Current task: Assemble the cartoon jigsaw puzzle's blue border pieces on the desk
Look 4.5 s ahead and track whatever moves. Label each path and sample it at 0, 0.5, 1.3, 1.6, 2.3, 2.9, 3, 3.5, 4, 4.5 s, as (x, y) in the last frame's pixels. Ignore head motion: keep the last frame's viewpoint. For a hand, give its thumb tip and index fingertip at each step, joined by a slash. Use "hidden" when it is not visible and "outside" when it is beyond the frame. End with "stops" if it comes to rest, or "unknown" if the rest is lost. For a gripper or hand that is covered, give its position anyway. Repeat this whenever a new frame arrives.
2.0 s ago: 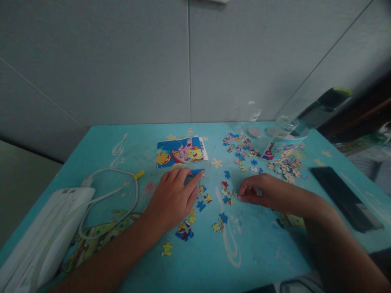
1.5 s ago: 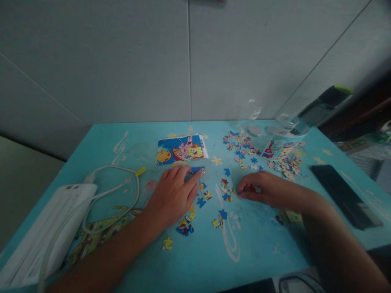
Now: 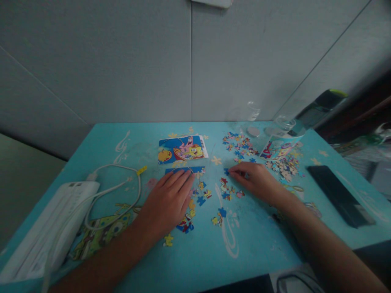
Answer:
left hand: (191, 192)/(197, 176) (189, 190)/(197, 177) (187, 185)/(194, 172) (152, 167)/(156, 159) (164, 179)/(174, 172) (166, 183)/(174, 177) (167, 183)/(175, 177) (165, 181)/(175, 175) stops
right hand: (234, 174)/(228, 174) (226, 183)/(221, 181) (226, 183)/(221, 181) (226, 183)/(221, 180) (226, 183)/(221, 181) (225, 185)/(219, 183) (225, 186)/(218, 185) (240, 163)/(237, 161) (230, 175)/(229, 171) (233, 169)/(227, 166)

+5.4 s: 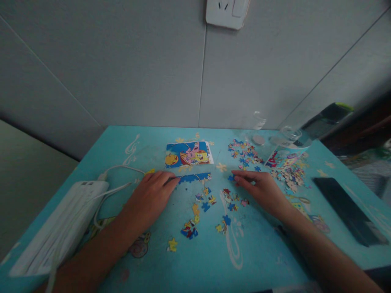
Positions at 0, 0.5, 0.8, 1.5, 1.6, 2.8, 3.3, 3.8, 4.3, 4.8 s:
right hand: (237, 178)/(231, 174) (237, 180)/(229, 175) (239, 178)/(229, 174) (237, 179)/(231, 175) (238, 178)/(232, 174) (238, 177)/(234, 175) (231, 174)/(227, 172) (229, 176)/(225, 175) (239, 179)/(234, 179) (235, 185)/(230, 185)

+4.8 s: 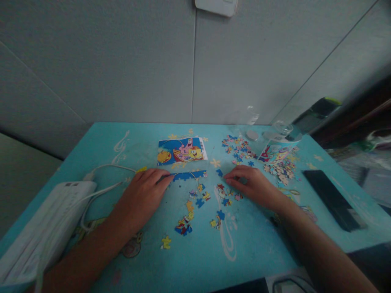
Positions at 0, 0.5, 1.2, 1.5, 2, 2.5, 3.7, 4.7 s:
right hand: (229, 180)/(224, 180) (230, 177)/(225, 177) (238, 192)/(237, 193) (237, 199)/(234, 198) (240, 179)/(236, 179) (229, 193)/(224, 189) (221, 186)/(214, 183) (230, 181)/(226, 180)

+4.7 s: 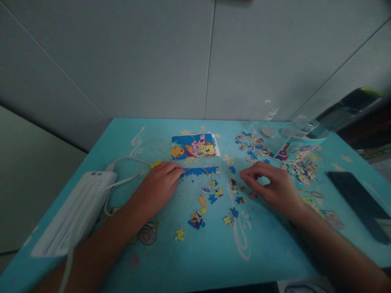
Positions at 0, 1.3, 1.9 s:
red and white jigsaw piece: (233, 183) (227, 171) (220, 168)
right hand: (245, 178)/(241, 177) (231, 173)/(225, 174) (223, 166)/(219, 166)

